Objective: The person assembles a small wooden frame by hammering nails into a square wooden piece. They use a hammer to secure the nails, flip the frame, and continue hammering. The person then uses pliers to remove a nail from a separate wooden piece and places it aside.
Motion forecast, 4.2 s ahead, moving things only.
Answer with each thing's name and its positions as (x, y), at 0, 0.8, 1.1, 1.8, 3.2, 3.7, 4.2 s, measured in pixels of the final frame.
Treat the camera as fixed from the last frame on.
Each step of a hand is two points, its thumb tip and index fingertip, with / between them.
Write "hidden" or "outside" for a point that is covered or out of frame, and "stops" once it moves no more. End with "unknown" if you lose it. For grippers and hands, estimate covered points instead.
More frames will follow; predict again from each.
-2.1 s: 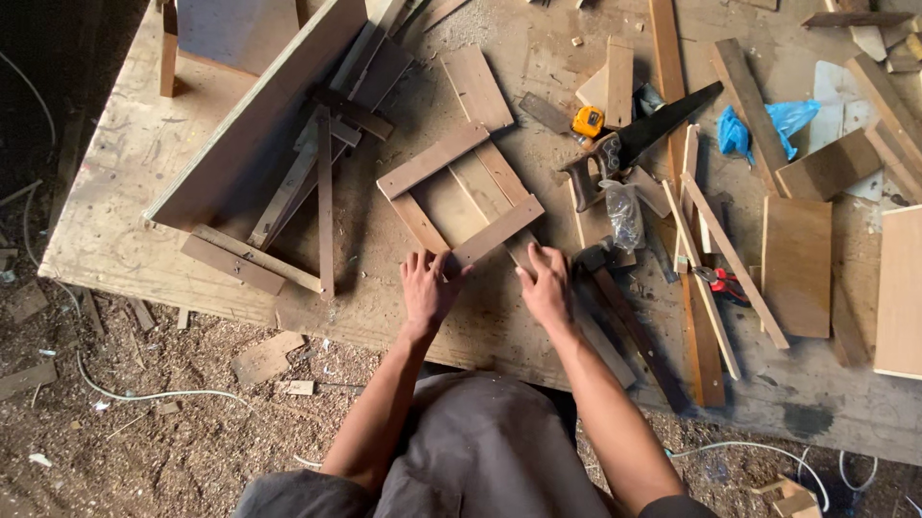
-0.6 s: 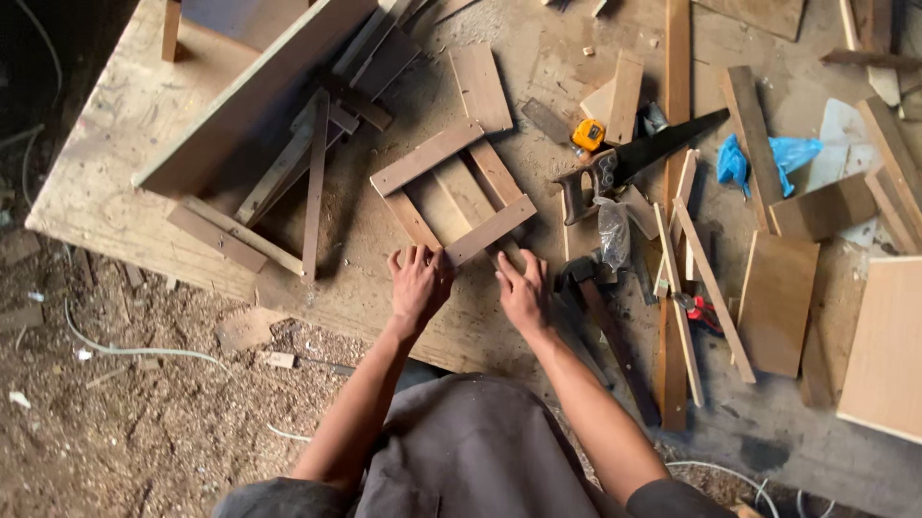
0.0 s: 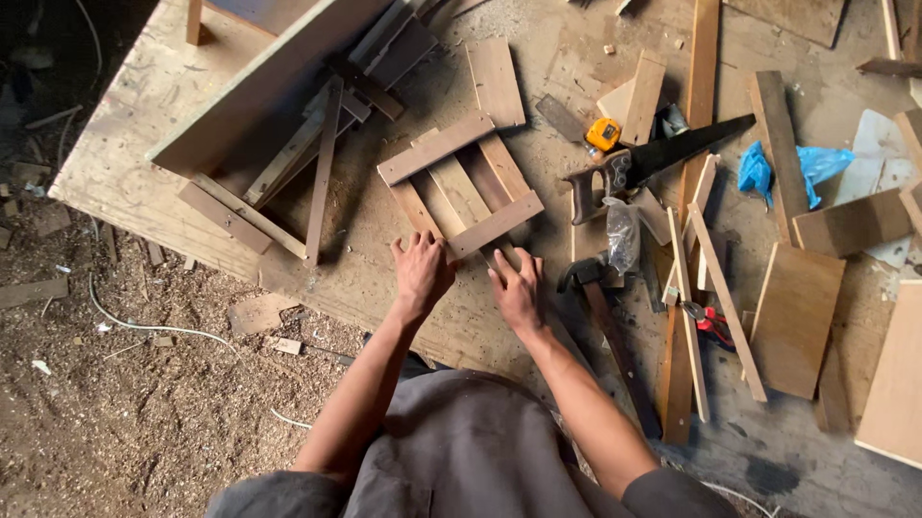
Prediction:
small square wooden frame: (460, 190) (459, 185) (459, 183) (453, 186) (459, 215) stops
long pale wooden plank: (504, 259) (515, 281) (531, 316) (618, 367) (490, 258) stops
left hand: (457, 263)/(439, 248) (460, 261)/(440, 243) (459, 261)/(440, 243) (435, 261)/(430, 241) (424, 274)/(420, 230) (423, 274)/(411, 219) (424, 273)/(410, 225)
right hand: (491, 273)/(497, 252) (504, 293)/(514, 270) (515, 327)/(538, 291) (603, 395)/(610, 354) (468, 267)/(472, 242) (500, 257)/(501, 251) (502, 260)/(503, 253)

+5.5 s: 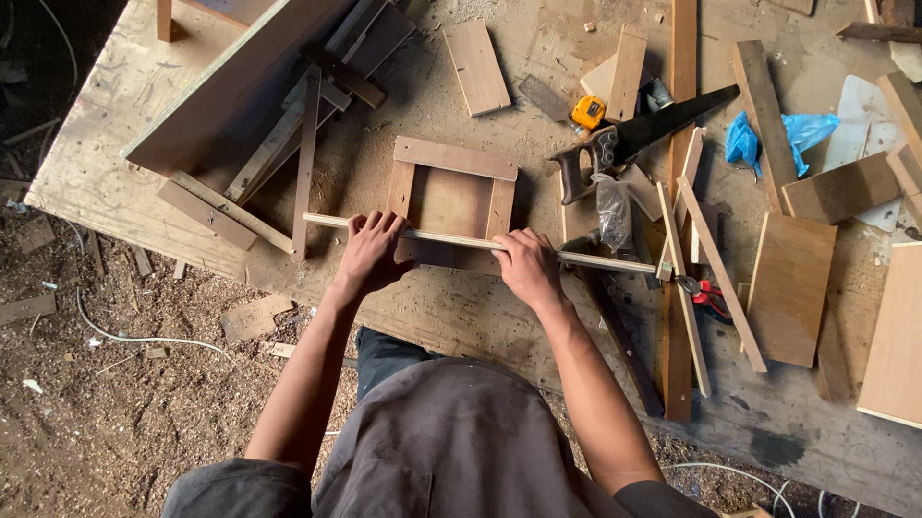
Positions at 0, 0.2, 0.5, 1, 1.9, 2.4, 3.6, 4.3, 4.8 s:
long pale wooden plank: (480, 243) (480, 244) (479, 244) (478, 245) (480, 243) (548, 215) (685, 234) (680, 242) (680, 242)
left hand: (417, 267)/(402, 222) (417, 268)/(400, 223) (417, 268)/(400, 223) (417, 267)/(402, 222) (419, 264)/(404, 218) (437, 275)/(421, 229) (430, 277)/(423, 242) (432, 249)/(414, 217) (368, 200)/(384, 233)
right hand: (495, 252)/(496, 243) (494, 252)/(495, 241) (495, 253)/(495, 242) (494, 252)/(494, 242) (496, 252)/(497, 241) (565, 233)/(567, 218) (657, 258)/(689, 249) (567, 293)/(590, 281) (569, 295)/(590, 283)

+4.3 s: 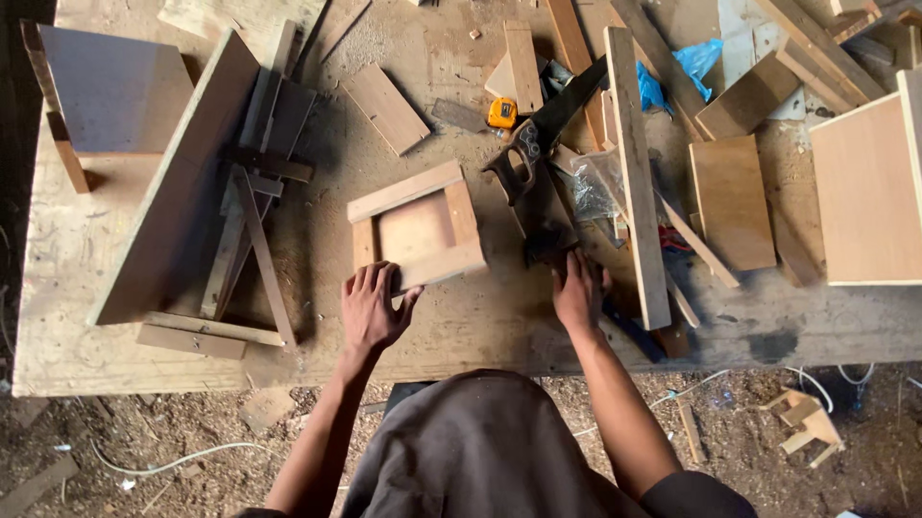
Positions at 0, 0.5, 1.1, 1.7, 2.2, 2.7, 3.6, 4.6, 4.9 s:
thin light wooden strip: (653, 262) (653, 262) (653, 262) (653, 262) (653, 262) (691, 197) (678, 136) (389, 342) (395, 346)
hand saw with dark blade: (545, 127) (545, 127) (545, 127) (545, 127) (545, 127) (545, 127) (545, 127) (600, 119) (559, 114)
left hand: (420, 289)/(392, 265) (342, 262)/(368, 286) (367, 283)/(365, 293) (455, 260)/(447, 247) (569, 230)/(566, 219) (622, 152)/(602, 157) (574, 96)/(564, 97) (347, 433)/(349, 424) (342, 429)/(352, 413)
right hand: (556, 273)/(572, 254) (558, 274)/(573, 256) (550, 271)/(570, 257) (505, 207)/(520, 185) (587, 205)/(600, 183) (700, 230)/(703, 229) (562, 219)/(564, 187) (533, 189)/(570, 141) (539, 185)/(573, 155)

